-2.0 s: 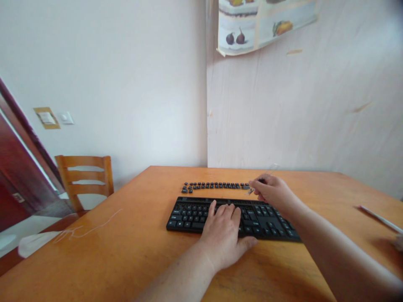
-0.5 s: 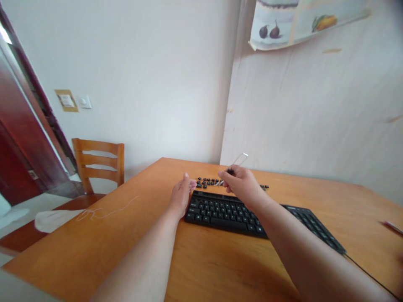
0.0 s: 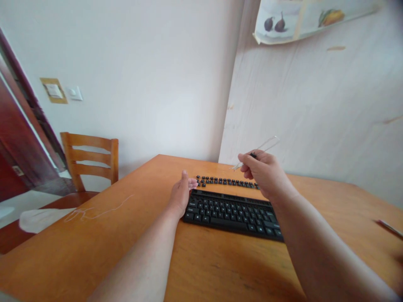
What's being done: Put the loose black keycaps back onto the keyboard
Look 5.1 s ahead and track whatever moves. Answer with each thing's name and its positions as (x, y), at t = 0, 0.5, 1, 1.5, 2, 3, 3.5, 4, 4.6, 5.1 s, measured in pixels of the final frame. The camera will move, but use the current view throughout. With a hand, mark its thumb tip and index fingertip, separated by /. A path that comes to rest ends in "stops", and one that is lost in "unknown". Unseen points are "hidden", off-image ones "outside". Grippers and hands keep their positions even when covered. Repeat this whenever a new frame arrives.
wire keycap puller with black handle: (253, 156) (236, 166) (216, 186) (212, 188) (211, 188) (223, 181) (224, 179) (229, 174) (217, 181) (223, 178)
black keycap: hidden hidden hidden hidden hidden (209, 195) (209, 190) (204, 185) (206, 184) (215, 182)
left hand: (185, 173)/(197, 183) (184, 172)/(197, 183) (183, 172)/(197, 182) (184, 173)/(197, 182) (185, 173)/(198, 182) (198, 177)/(201, 184) (211, 188)/(214, 186) (206, 185)/(209, 180) (207, 184)/(207, 177) (190, 177)/(193, 182)
right hand: (240, 156)/(242, 163) (226, 167)/(227, 173) (209, 187)/(212, 194) (205, 189)/(211, 195) (204, 190)/(208, 196) (213, 182)/(215, 187) (213, 177)/(216, 182) (222, 172)/(217, 177) (211, 187)/(209, 185) (217, 184)/(218, 184)

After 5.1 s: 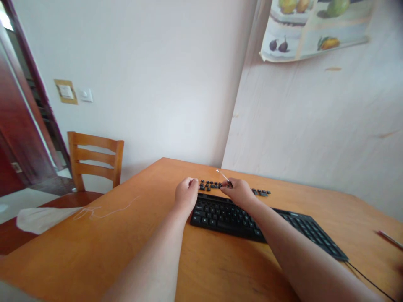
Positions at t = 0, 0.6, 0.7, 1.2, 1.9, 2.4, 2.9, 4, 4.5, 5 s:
wire keycap puller with black handle: (229, 183) (221, 185) (221, 185) (220, 186) (220, 186) (228, 175) (228, 181) (219, 195) (224, 191) (227, 189)
black keycap: (222, 186) (214, 189) stops
right hand: (222, 189)/(223, 188) (218, 192)/(217, 191) (217, 192)/(217, 191) (216, 192)/(216, 191) (216, 192)/(216, 191) (224, 178)/(222, 183) (220, 185)/(219, 190) (213, 201)/(219, 208) (215, 195)/(218, 200) (220, 195)/(222, 199)

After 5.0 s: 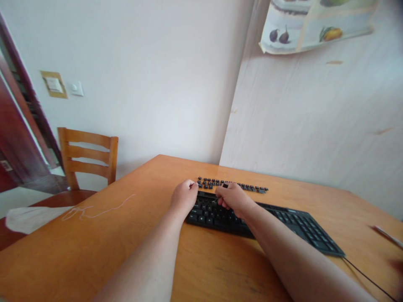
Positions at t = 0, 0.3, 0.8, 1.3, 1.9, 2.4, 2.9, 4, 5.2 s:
wire keycap puller with black handle: (225, 186) (230, 180) (231, 176) (237, 173) (222, 181) (229, 179) (226, 183) (222, 184) (221, 185)
black keycap: hidden (215, 194) (214, 183) (211, 183) (210, 184) (220, 183) (218, 185) (216, 187) (216, 188)
left hand: (197, 184)/(197, 190) (199, 182)/(199, 188) (214, 183)/(215, 182) (210, 184)/(210, 180) (211, 183)/(211, 180) (195, 176)/(194, 178) (190, 180)/(190, 181) stops
right hand: (217, 193)/(219, 197) (219, 184)/(221, 188) (219, 175)/(222, 180) (228, 169)/(224, 178) (215, 187)/(213, 184) (222, 185)/(222, 185) (222, 188)/(221, 187) (218, 191)/(217, 189) (218, 190)/(217, 188)

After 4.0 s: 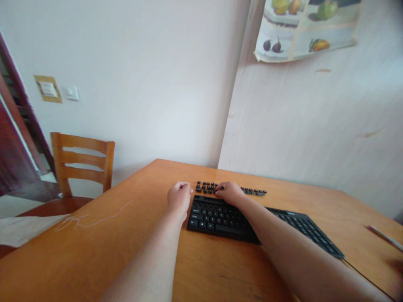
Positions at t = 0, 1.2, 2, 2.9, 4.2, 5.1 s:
wire keycap puller with black handle: (221, 188) (221, 189) (233, 178) (222, 196) (236, 183) (238, 179)
black keycap: hidden hidden hidden hidden (221, 197) (216, 191)
left hand: (190, 185)/(190, 187) (191, 186)/(191, 187) (191, 185)/(191, 187) (203, 185)/(204, 188) (212, 191)/(211, 193) (216, 192)/(214, 189)
right hand: (218, 195)/(217, 193) (218, 194)/(216, 192) (226, 176)/(224, 185) (218, 204)/(220, 208) (226, 186)/(226, 191) (227, 175)/(227, 184)

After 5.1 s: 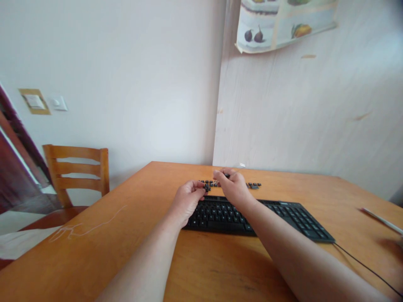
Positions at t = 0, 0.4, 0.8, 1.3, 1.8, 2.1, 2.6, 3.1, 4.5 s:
wire keycap puller with black handle: (227, 175) (214, 183) (215, 185) (223, 182) (221, 183) (220, 183) (219, 184) (220, 184) (228, 176)
black keycap: (207, 189) (204, 187) (206, 188) (217, 185) (215, 190) stops
left hand: (206, 190)/(205, 187) (206, 189)/(205, 187) (206, 189)/(206, 187) (191, 182)/(191, 183) (190, 183)/(190, 184) (191, 183)/(191, 184) (191, 183)/(192, 184) (191, 185)/(192, 185) (197, 186)/(198, 188)
right hand: (216, 172)/(217, 181) (208, 188)/(209, 189) (210, 190)/(211, 192) (219, 188)/(219, 187) (218, 189)/(217, 189) (218, 188)/(215, 188) (217, 189)/(215, 189) (218, 189)/(216, 189) (220, 181)/(219, 184)

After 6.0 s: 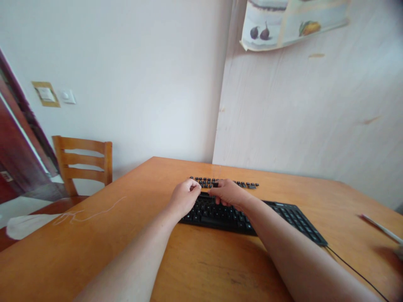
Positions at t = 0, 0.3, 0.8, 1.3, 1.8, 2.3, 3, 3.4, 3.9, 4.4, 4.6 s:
wire keycap puller with black handle: (216, 185) (219, 186) (227, 180) (221, 175) (225, 172) (212, 182) (223, 179) (222, 182) (221, 182) (220, 182) (224, 176)
black keycap: hidden hidden (216, 196) (208, 186) (203, 185) (202, 184) (217, 183) (216, 186) stops
left hand: (201, 187)/(201, 192) (203, 189)/(202, 194) (203, 190)/(202, 195) (205, 187)/(205, 185) (203, 186)/(202, 183) (202, 186)/(200, 182) (191, 177)/(191, 178) stops
right hand: (207, 193)/(213, 196) (209, 194)/(215, 198) (217, 187)/(219, 191) (210, 178)/(213, 183) (216, 171)/(215, 180) (204, 188)/(205, 186) (220, 186)/(220, 187) (219, 188)/(219, 188) (218, 188)/(217, 189) (217, 188)/(217, 188) (219, 180)/(221, 183)

